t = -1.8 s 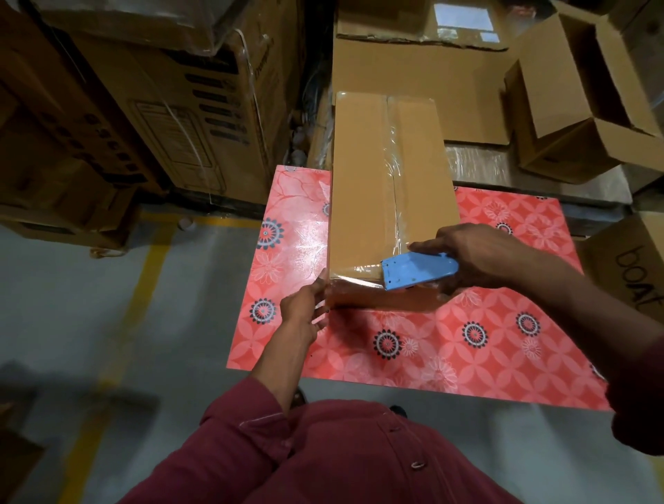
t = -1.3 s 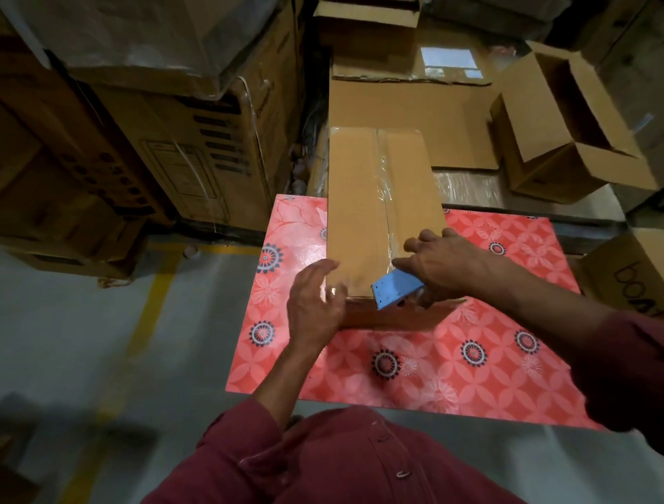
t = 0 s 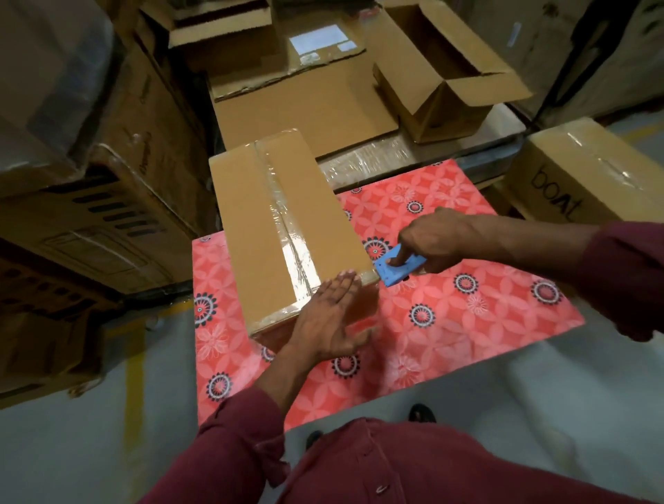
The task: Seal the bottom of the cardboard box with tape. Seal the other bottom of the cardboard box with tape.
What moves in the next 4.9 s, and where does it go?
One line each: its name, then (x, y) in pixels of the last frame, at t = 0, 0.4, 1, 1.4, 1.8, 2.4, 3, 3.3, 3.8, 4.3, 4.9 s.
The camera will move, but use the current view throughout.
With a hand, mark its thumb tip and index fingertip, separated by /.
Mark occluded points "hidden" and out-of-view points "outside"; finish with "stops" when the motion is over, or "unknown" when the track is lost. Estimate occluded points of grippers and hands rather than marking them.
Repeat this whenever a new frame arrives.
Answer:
taped brown cardboard box: (288, 234) (296, 231) (312, 225) (331, 226) (343, 227) (301, 242) (292, 241) (292, 243) (293, 243) (285, 240) (271, 236)
blue tape dispenser with tape roll: (403, 266) (420, 263) (401, 287) (440, 311) (437, 294) (445, 284) stops
left hand: (377, 327)/(356, 278) (370, 324)/(357, 278) (391, 290)/(362, 281) (397, 306)/(380, 280) (409, 285)/(395, 275) (387, 259)/(360, 265) (386, 263)/(358, 266) (386, 261)/(362, 267) (383, 257)/(371, 264) (256, 294)/(272, 279) (258, 338)/(270, 296)
right hand: (414, 271)/(384, 266) (435, 269)/(408, 262) (422, 280)/(396, 279) (448, 302)/(436, 303) (425, 288)/(433, 290) (380, 318)/(393, 276) (364, 327)/(369, 304) (373, 275)/(383, 268) (370, 298)/(388, 285) (328, 316)/(387, 281) (270, 331)/(289, 282)

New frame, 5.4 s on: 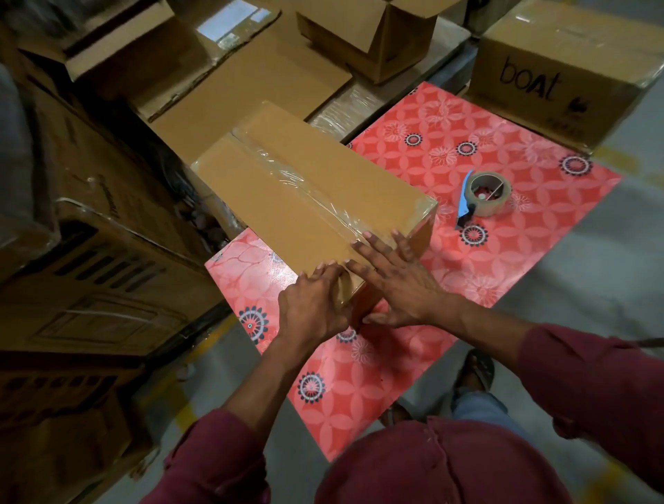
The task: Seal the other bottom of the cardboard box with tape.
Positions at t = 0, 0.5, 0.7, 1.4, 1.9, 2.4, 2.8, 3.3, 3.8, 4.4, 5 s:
taped brown cardboard box: (314, 203) (313, 200) (311, 202) (308, 205) (307, 208) (304, 212) (308, 225) (255, 279) (248, 290) (229, 267) (229, 279)
left hand: (354, 302)/(342, 267) (357, 323)/(335, 272) (342, 313)/(335, 271) (330, 308)/(340, 275) (329, 309)/(340, 279) (314, 299)/(333, 274) (288, 260)/(266, 253) (314, 264)/(282, 250) (292, 321)/(280, 283) (235, 323)/(240, 316) (324, 286)/(259, 318)
right hand: (364, 314)/(351, 255) (358, 306)/(349, 257) (352, 308)/(351, 256) (349, 301)/(350, 259) (353, 298)/(350, 258) (367, 275)/(365, 239) (393, 223)/(402, 202) (339, 304)/(333, 283) (355, 211)/(366, 173) (376, 252)/(369, 258) (322, 202)/(319, 186)

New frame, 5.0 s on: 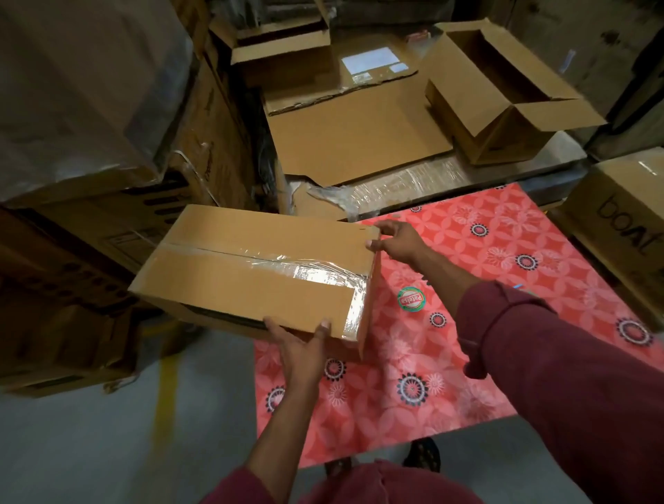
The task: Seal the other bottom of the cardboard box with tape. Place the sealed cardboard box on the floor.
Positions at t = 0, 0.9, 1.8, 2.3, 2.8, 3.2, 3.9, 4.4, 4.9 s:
taped brown cardboard box: (261, 275) (282, 263) outside outside outside outside (637, 244) (568, 278) (639, 240)
left hand: (332, 322)/(268, 319) (266, 286)/(244, 280) outside outside outside outside (655, 295)/(626, 293) (618, 333)/(589, 331) (618, 222)/(604, 220)
right hand: (367, 250)/(372, 235) (378, 247)/(366, 246) outside outside outside outside outside/(660, 276) (618, 316)/(612, 308) (620, 195)/(607, 188)

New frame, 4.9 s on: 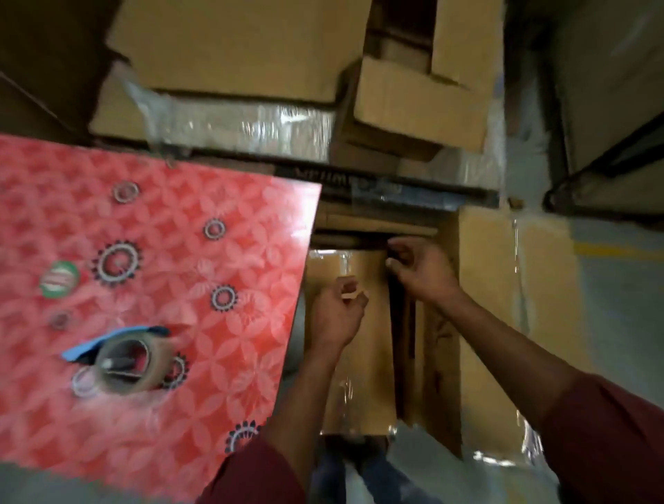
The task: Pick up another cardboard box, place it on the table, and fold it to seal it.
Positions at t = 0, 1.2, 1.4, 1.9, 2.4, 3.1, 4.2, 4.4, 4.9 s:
brown Crompton box with loose flaps: (415, 83) (383, 23) (351, 14) (175, 119) (57, 191) outside (39, 239) (104, 251) (92, 260)
left hand: (366, 299)/(360, 286) (213, 8)/(245, 72) outside/(165, 54) outside outside outside outside outside outside
right hand: (387, 264)/(389, 245) (230, 91)/(242, 98) outside outside outside outside outside outside outside/(37, 198)

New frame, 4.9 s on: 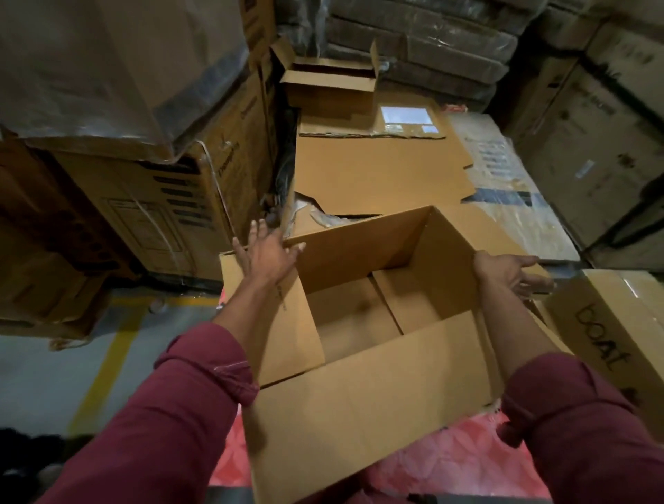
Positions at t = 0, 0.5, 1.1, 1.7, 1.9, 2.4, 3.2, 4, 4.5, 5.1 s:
blue tape dispenser with tape roll: (469, 385) (469, 385) (469, 385) (469, 385) (469, 385) (469, 385) (469, 385) (467, 391) (432, 408) (289, 287)
brown Crompton box with loose flaps: (373, 333) (377, 333) (365, 308) (367, 319) (370, 318) (357, 300) (374, 305) (398, 304) (406, 305) (375, 306)
left hand: (302, 243)/(281, 228) (314, 244)/(293, 231) (317, 244)/(298, 237) (291, 244)/(283, 256) (270, 249)/(247, 263) (212, 198)/(196, 213) (370, 305)/(340, 279) (407, 323)/(362, 287) (379, 322)/(336, 287) (274, 331)/(247, 301)
right hand: (476, 260)/(533, 266) (392, 321)/(397, 289) (450, 351)/(414, 336) (387, 292)/(390, 285) (384, 292)/(387, 288) (371, 290)/(378, 263) (399, 294)/(400, 270) (481, 386)/(465, 375) (448, 402)/(440, 379) (300, 281)/(292, 252)

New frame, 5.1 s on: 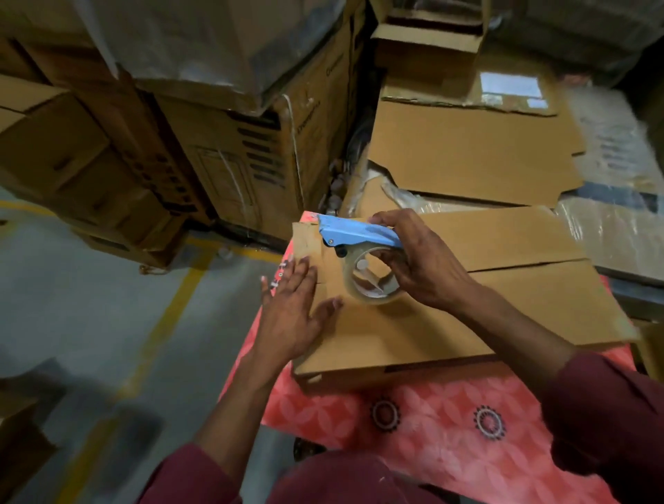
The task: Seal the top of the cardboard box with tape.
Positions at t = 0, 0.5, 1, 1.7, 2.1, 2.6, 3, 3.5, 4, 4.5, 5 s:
blue tape dispenser with tape roll: (365, 258) (335, 253) (328, 258) (330, 265) (327, 266) (311, 275) (307, 273) (327, 282) (353, 279) (330, 287) (380, 291)
brown Crompton box with loose flaps: (456, 296) (432, 286) (432, 286) (432, 286) (432, 286) (437, 289) (434, 286) (436, 290) (448, 285) (435, 304) (441, 306)
left hand: (339, 299)/(315, 264) (286, 263)/(306, 259) (284, 257)/(291, 258) (285, 268)/(288, 280) (282, 284)/(289, 292) (292, 271)/(291, 293) (312, 301)/(291, 272) (312, 309)/(291, 273) (348, 309)/(319, 268) (328, 310)/(306, 263) (327, 313)/(305, 266)
right hand: (377, 254)/(374, 220) (351, 250)/(334, 223) (337, 262)/(324, 229) (334, 271)/(315, 248) (330, 276)/(308, 253) (313, 282)/(313, 265) (306, 289)/(290, 280) (335, 289)/(324, 281) (360, 295)/(344, 281) (330, 289)/(327, 280) (381, 297)/(368, 288)

